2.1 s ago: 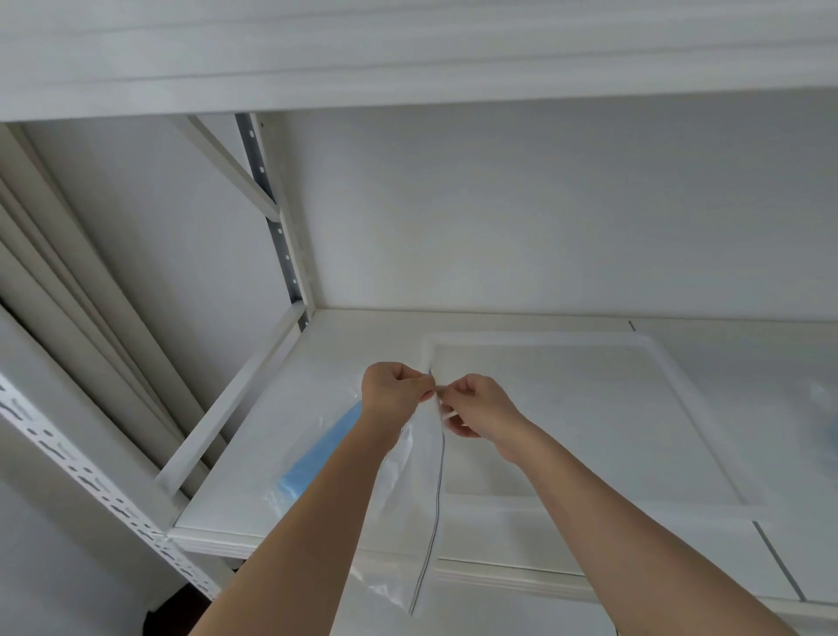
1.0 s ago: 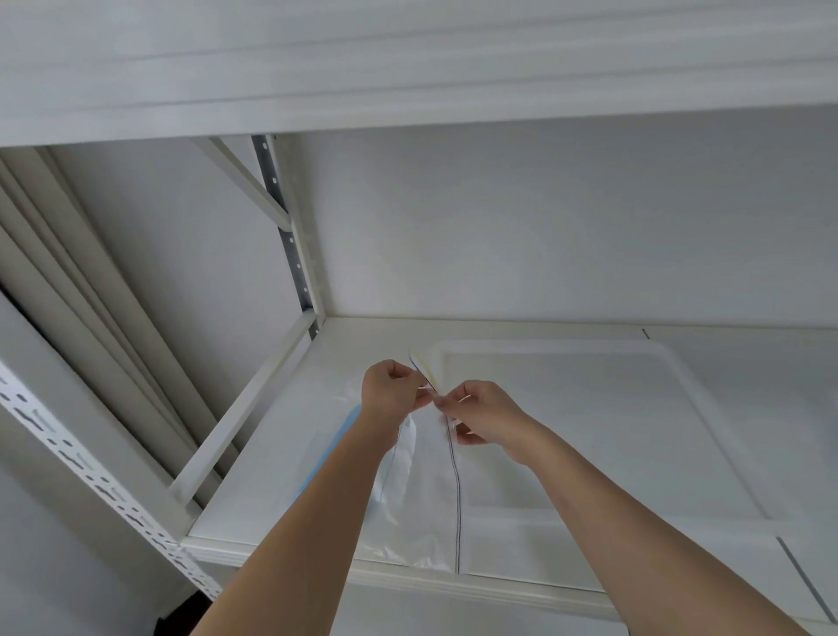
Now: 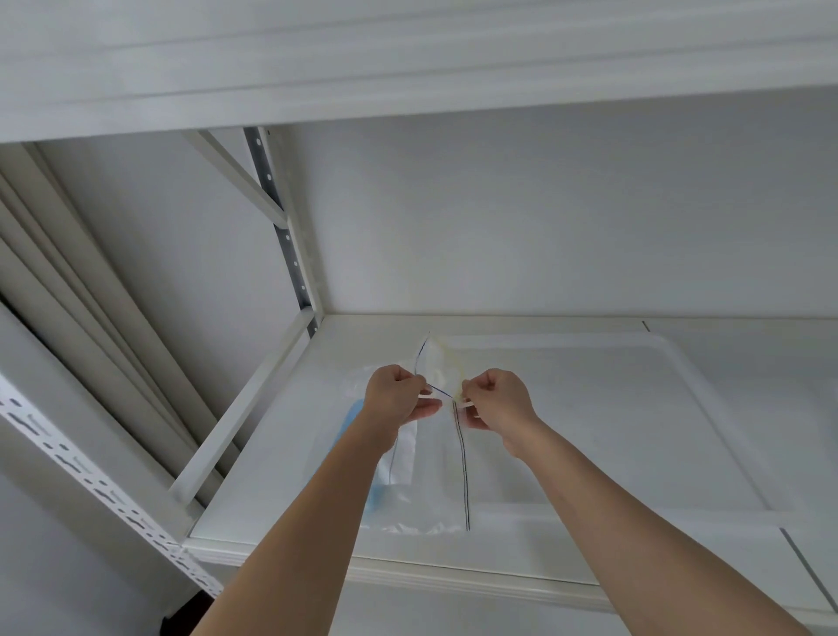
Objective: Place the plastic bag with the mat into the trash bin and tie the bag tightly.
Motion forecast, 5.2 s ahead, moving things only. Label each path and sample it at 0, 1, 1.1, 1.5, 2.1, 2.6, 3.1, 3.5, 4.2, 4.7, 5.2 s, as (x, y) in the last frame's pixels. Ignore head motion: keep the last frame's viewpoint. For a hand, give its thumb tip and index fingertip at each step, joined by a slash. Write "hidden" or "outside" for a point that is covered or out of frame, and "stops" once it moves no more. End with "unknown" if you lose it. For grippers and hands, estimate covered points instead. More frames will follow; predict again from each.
clear zip-top plastic bag: (409, 452) (414, 439) (417, 435) (420, 431) (416, 423) (420, 419) (423, 414) (434, 414) (419, 419) (428, 405) (385, 387)
folded blue mat: (360, 452) (372, 461) (379, 469) (385, 459) (386, 458) (395, 454) (397, 448) (398, 447) (386, 431) (399, 402) (437, 385)
left hand: (421, 383)/(422, 381) (427, 387)/(427, 384) (419, 385)/(416, 381) (431, 372)/(426, 377) (426, 381)/(415, 380) (426, 378)/(413, 374) (424, 383)/(409, 372) (424, 373)/(412, 387) (367, 422)/(373, 422) (384, 395)/(395, 384) (346, 400)/(354, 393)
right hand: (466, 383)/(467, 391) (456, 386)/(459, 399) (470, 383)/(471, 396) (449, 394)/(458, 406) (470, 395)/(474, 410) (452, 398)/(473, 385) (480, 407)/(487, 370) (489, 417)/(495, 380) (452, 444)/(438, 419) (423, 410)/(429, 370) (444, 386)/(437, 385)

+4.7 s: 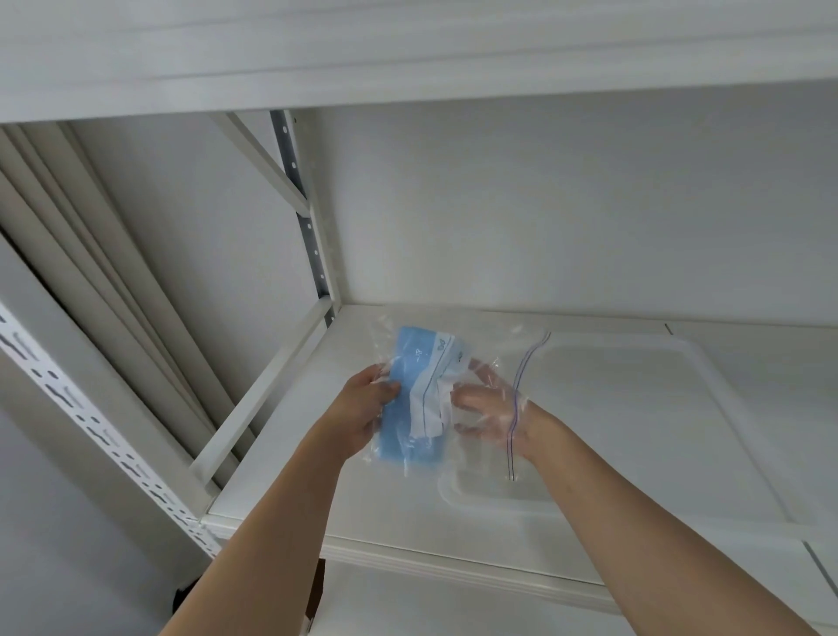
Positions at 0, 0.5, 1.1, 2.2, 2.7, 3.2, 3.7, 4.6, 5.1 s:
clear zip-top plastic bag: (445, 397) (403, 378) (372, 413) (337, 424) (337, 424) (337, 424) (399, 380) (725, 588) outside
folded blue mat: (416, 393) (455, 379) (536, 372) (575, 385) (560, 404) (549, 424) (551, 417) stops
left hand: (402, 386)/(413, 376) (363, 389)/(371, 382) (339, 410)/(328, 365) (612, 410)/(564, 359) (530, 407)/(519, 377) (400, 458)/(371, 419) (426, 384)/(437, 380) outside outside
right hand: (440, 403)/(447, 363) (462, 380)/(454, 379) (546, 378)/(558, 365) (591, 354)/(606, 359) (601, 396)/(600, 386) (554, 386)/(551, 369) (540, 398)/(536, 397) (733, 552)/(751, 572) outside

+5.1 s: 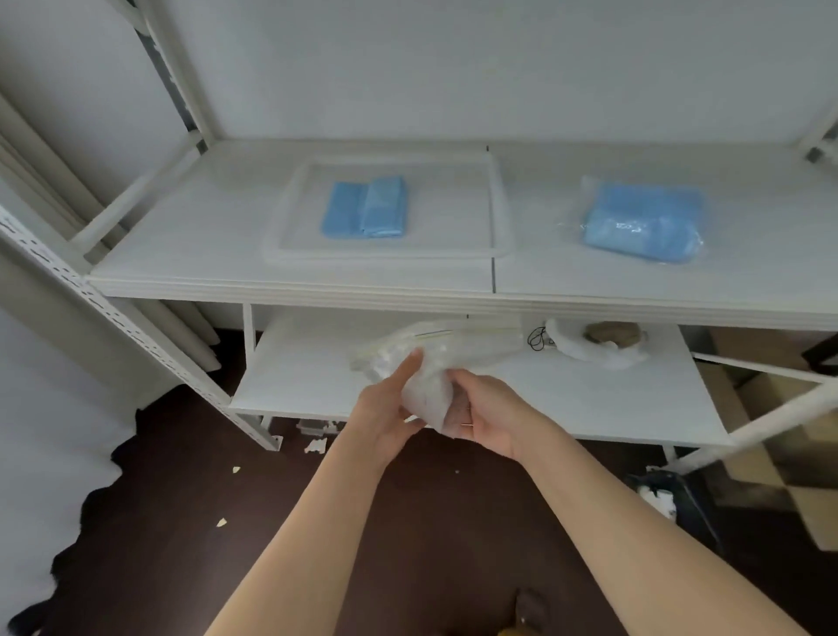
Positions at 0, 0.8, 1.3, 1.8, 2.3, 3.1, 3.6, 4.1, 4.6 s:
clear zip-top plastic bag: (429, 367) (691, 510) (718, 521) (658, 517) (634, 513) stops
left hand: (425, 353)/(431, 371) (690, 511)/(687, 495) (666, 496)/(663, 499) (631, 492)/(631, 493) (654, 491)/(657, 493) (823, 401)/(830, 402) (738, 296)/(751, 307) (623, 240)/(620, 247) (639, 224)/(633, 241)
right hand: (444, 371)/(427, 386) (734, 541)/(723, 524) (735, 545)/(737, 536) (664, 542)/(661, 532) (694, 546)/(685, 545) outside outside (708, 239)/(706, 252) (680, 250)/(679, 245)

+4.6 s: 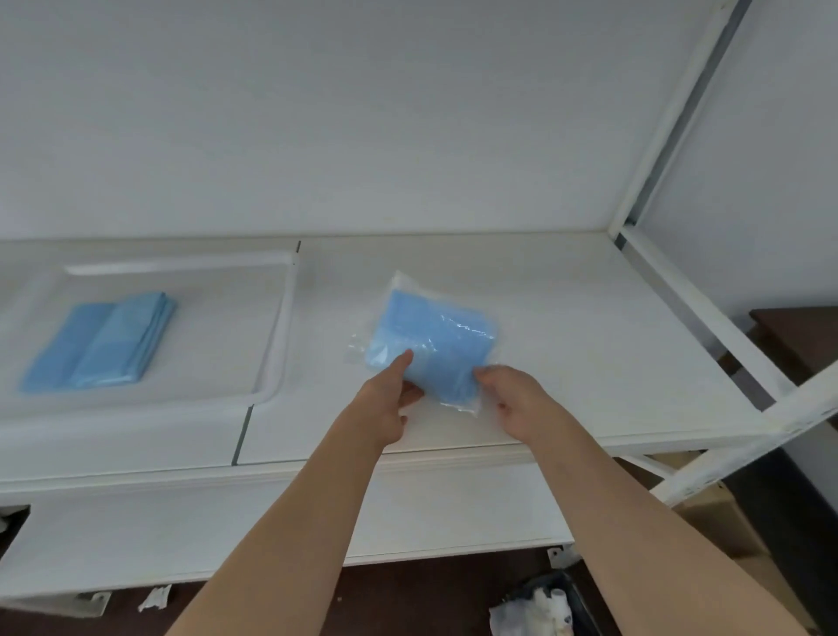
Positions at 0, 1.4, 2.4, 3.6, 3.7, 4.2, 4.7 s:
plastic bag with blue mat inside: (431, 344) outside outside outside stops
black trash bag with purple drawstrings: (550, 603) (550, 603) (550, 603) (550, 603) outside stops
small white trash bin: (550, 607) (550, 607) (550, 607) (550, 607) outside stops
left hand: (415, 353)/(420, 368) (640, 609)/(633, 604) outside/(532, 613) outside/(469, 622) outside/(487, 635) outside outside
right hand: (470, 376)/(469, 370) outside/(679, 621) outside/(581, 606) (600, 613)/(594, 619) (589, 619)/(579, 629) outside outside

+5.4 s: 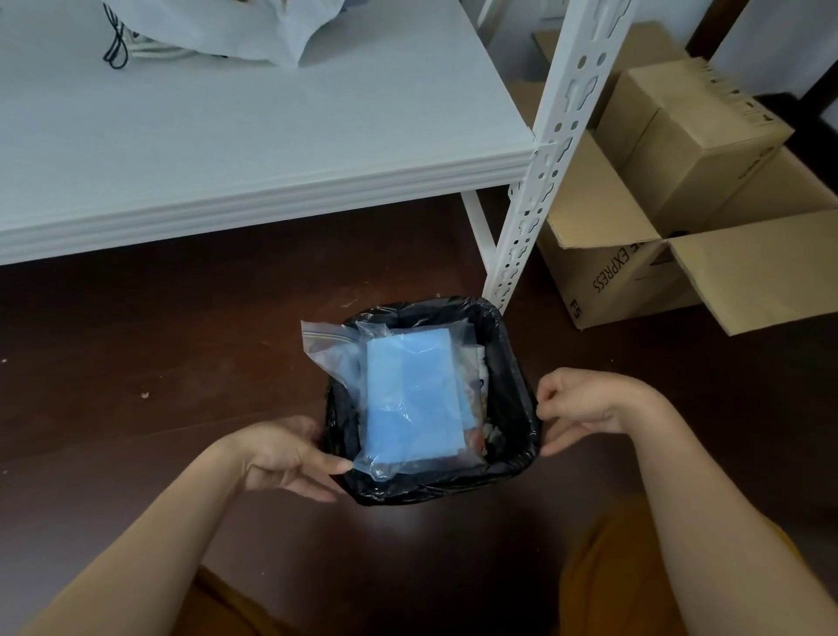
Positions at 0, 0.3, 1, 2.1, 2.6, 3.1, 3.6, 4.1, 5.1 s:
plastic bag with blue mat inside: (412, 397) (412, 397) (412, 397) (412, 397) (412, 397) (412, 397) (412, 397) (412, 397) (388, 345)
black trash bag with purple drawstrings: (431, 403) (400, 380) (393, 381) (389, 378) (387, 377) (385, 389) (382, 381) (384, 381) (373, 350)
small white trash bin: (431, 407) (402, 385) (400, 386) stops
left hand: (353, 476)/(360, 450) (330, 416)/(329, 417) (338, 445)/(338, 436) (350, 411)/(358, 413) (334, 391)/(344, 393) (379, 423)/(377, 415) (373, 430)/(387, 408) (392, 455)/(381, 397) (326, 336)/(335, 332)
right hand: (534, 420)/(529, 417) (510, 396)/(508, 391) (512, 412)/(516, 411) (500, 438)/(499, 428) (518, 432)/(493, 404) (515, 410)/(504, 419) (510, 402)/(511, 416) (514, 422)/(519, 425) (496, 302)/(496, 289)

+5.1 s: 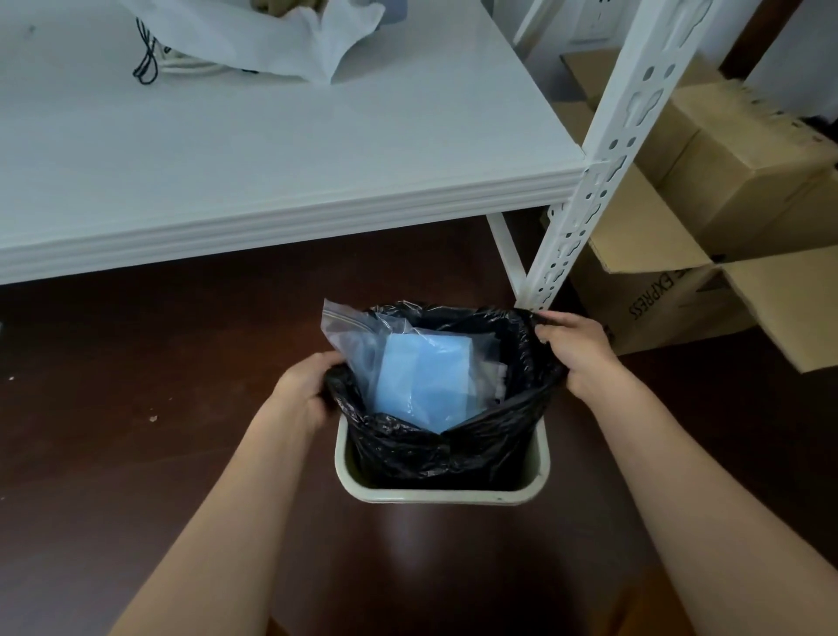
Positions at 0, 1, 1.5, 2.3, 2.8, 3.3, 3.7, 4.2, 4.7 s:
plastic bag with blue mat inside: (426, 378) (424, 398) (424, 398) (439, 373) (439, 376) (439, 378) (439, 378) (439, 378) hidden
black trash bag with purple drawstrings: (445, 400) (448, 381) (445, 380) (440, 412) (443, 408) (437, 407) (438, 411) (434, 406) (435, 415)
left hand: (351, 363)/(361, 359) (292, 306)/(281, 292) (294, 332)/(294, 347) (445, 324)/(414, 202) (489, 331)/(507, 362) (448, 299)/(467, 330) (442, 298)/(468, 315) (431, 320)/(446, 322) (413, 355)/(435, 349)
right hand: (535, 329)/(533, 314) (608, 284)/(597, 271) (587, 328)/(592, 345) (550, 251)/(533, 257) (479, 300)/(452, 283) (482, 319)/(472, 308) (495, 299)/(492, 301) (532, 278)/(515, 299) (453, 326)/(433, 341)

